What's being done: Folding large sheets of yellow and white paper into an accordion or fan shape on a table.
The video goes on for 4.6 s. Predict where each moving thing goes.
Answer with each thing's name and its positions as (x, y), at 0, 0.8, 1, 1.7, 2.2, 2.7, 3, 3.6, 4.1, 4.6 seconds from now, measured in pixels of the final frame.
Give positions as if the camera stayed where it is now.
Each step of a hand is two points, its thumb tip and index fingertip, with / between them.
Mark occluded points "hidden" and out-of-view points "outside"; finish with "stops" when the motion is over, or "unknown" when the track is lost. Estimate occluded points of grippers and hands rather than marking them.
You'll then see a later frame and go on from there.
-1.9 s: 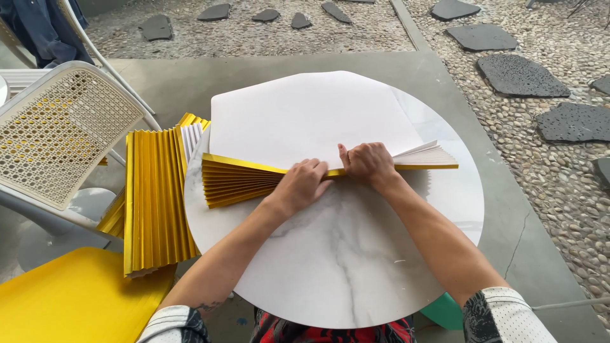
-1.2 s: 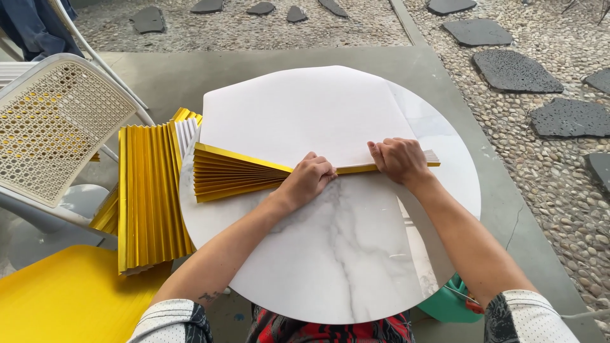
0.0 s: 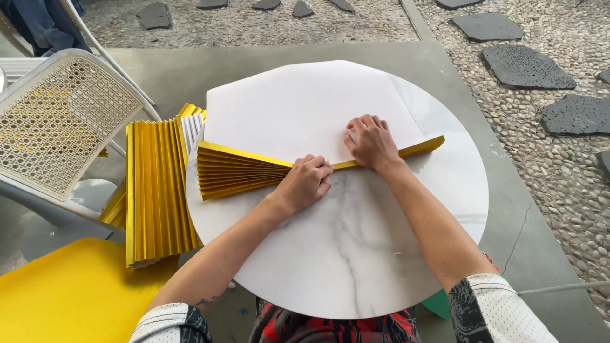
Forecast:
large yellow and white partly pleated paper sheet: (311, 129) (313, 130) (313, 127) (311, 127) (312, 127) (328, 122) stops
left hand: (328, 178)/(332, 174) (324, 171)/(332, 173) (324, 171)/(330, 174) (327, 173)/(331, 173) (326, 172)/(333, 172) (329, 163)/(339, 168) (330, 163)/(337, 167) (352, 124)/(345, 122) (338, 126)/(322, 126) (311, 122)/(298, 129)
right hand: (346, 136)/(350, 130) (349, 131)/(354, 129) (324, 143)/(331, 135) (366, 127)/(372, 122) (390, 122)/(395, 116) (336, 142)/(350, 156) (335, 137)/(349, 147) (344, 139)/(353, 140) (344, 132)/(354, 139) (345, 132)/(352, 139)

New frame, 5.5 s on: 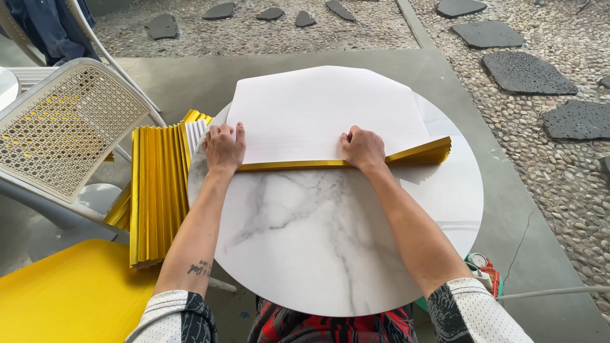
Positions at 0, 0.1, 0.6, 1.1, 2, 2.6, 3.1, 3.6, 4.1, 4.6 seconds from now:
left hand: (240, 124)/(234, 134) (241, 123)/(236, 133) (343, 130)/(333, 133) (297, 128)/(282, 129) (281, 127)/(269, 133) (332, 131)/(318, 134) (259, 127)/(249, 136) (260, 118)/(253, 130) (329, 131)/(318, 135) (264, 130)/(254, 135)
right hand: (343, 136)/(350, 143) (344, 136)/(349, 144) (348, 141)/(353, 141) (344, 138)/(351, 145) (344, 137)/(349, 145) (341, 138)/(350, 145) (344, 138)/(349, 145) (344, 137)/(348, 145) (347, 136)/(356, 143) (400, 131)/(406, 138)

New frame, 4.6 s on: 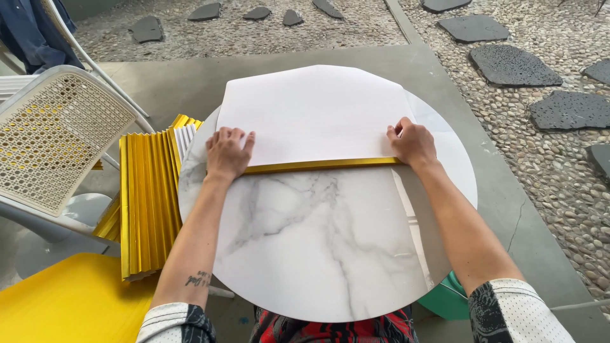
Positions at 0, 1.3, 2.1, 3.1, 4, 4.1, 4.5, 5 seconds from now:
large yellow and white partly pleated paper sheet: (316, 124) (317, 123) (307, 122) (301, 82) (326, 120) (327, 120) (330, 118) (330, 113)
left hand: (255, 133)/(245, 139) (320, 173)/(322, 164) (325, 144)/(325, 140) (328, 119)/(332, 93) (310, 172)/(300, 144) (310, 172)/(298, 147) (311, 164)/(304, 140) (306, 151)/(302, 143)
right hand: (391, 129)/(397, 136) (383, 127)/(388, 128) (328, 133)/(353, 135) (307, 87)/(303, 59) (334, 171)/(337, 151) (341, 169)/(346, 148) (341, 162)/(345, 141) (343, 147)/(344, 142)

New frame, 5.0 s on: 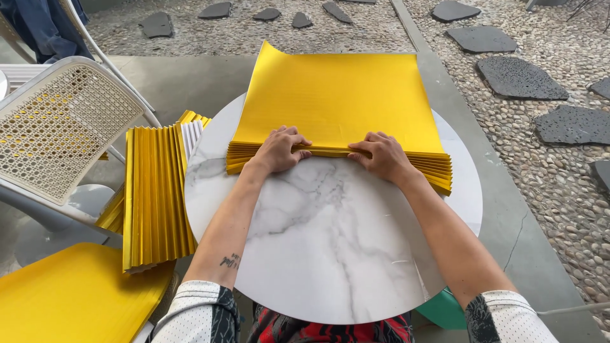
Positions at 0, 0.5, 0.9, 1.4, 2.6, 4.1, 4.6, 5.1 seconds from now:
left hand: (312, 153)/(309, 146) (310, 147)/(306, 146) (311, 134)/(310, 128) (322, 154)/(311, 142) (318, 173)/(302, 170) (324, 163)/(326, 152) (324, 161)/(324, 154) (319, 156)/(316, 150)
right hand: (350, 152)/(350, 147) (349, 153)/(355, 149) (361, 138)/(364, 134) (360, 147)/(365, 145) (337, 169)/(355, 170) (347, 165)/(352, 154) (342, 162)/(337, 148) (343, 159)/(343, 151)

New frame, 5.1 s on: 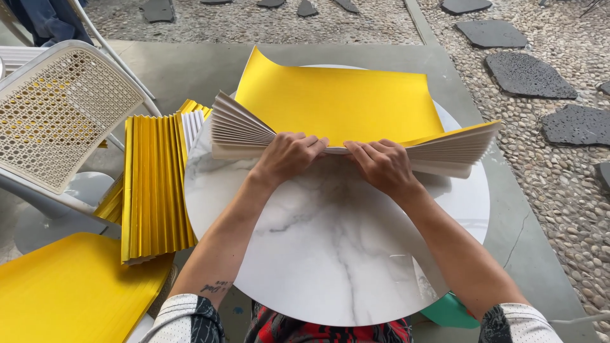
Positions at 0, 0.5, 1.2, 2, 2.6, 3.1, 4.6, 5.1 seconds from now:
large yellow and white partly pleated paper sheet: (341, 118) (348, 110) (356, 118) (349, 113) (347, 113) (346, 119) stops
left hand: (324, 152)/(321, 145) (313, 156)/(319, 146) (329, 160)/(337, 159) (322, 153)/(307, 143) (309, 144)/(302, 141) (316, 164)/(301, 160) (340, 148)/(330, 150) (329, 145)/(326, 139)
right hand: (349, 156)/(349, 147) (351, 156)/(352, 151) (341, 136)/(344, 146) (342, 128)/(355, 149) (354, 128)/(368, 155) (345, 144)/(359, 164) (344, 145)/(343, 138) (344, 137)/(347, 135)

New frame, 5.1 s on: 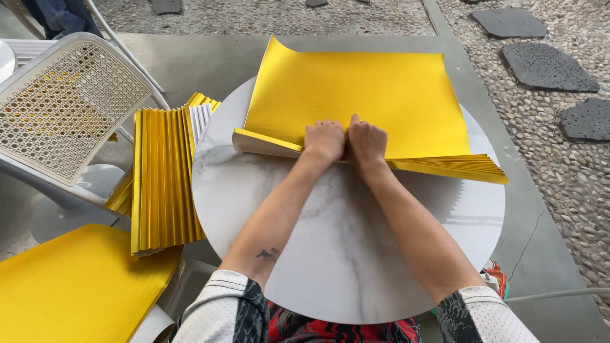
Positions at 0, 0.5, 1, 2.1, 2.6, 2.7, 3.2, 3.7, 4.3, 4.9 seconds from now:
large yellow and white partly pleated paper sheet: (358, 112) (358, 112) (358, 111) (356, 110) (351, 106) (350, 106) (346, 106) (353, 109) (348, 108) (346, 108)
left hand: (337, 139)/(335, 132) (326, 128)/(316, 130) (277, 122)/(272, 130) (340, 141)/(341, 126) (341, 138)/(339, 129) (340, 137)/(339, 128) (344, 129)/(340, 134) (357, 144)/(345, 152) stops
right hand: (352, 131)/(356, 128) (349, 128)/(355, 124) (348, 128)/(354, 124) (335, 122)/(337, 117) (342, 118)/(348, 124) (342, 120)/(348, 126) (353, 120)/(363, 130) (377, 143)/(389, 154) (384, 135)/(402, 157) (415, 136)/(432, 154)

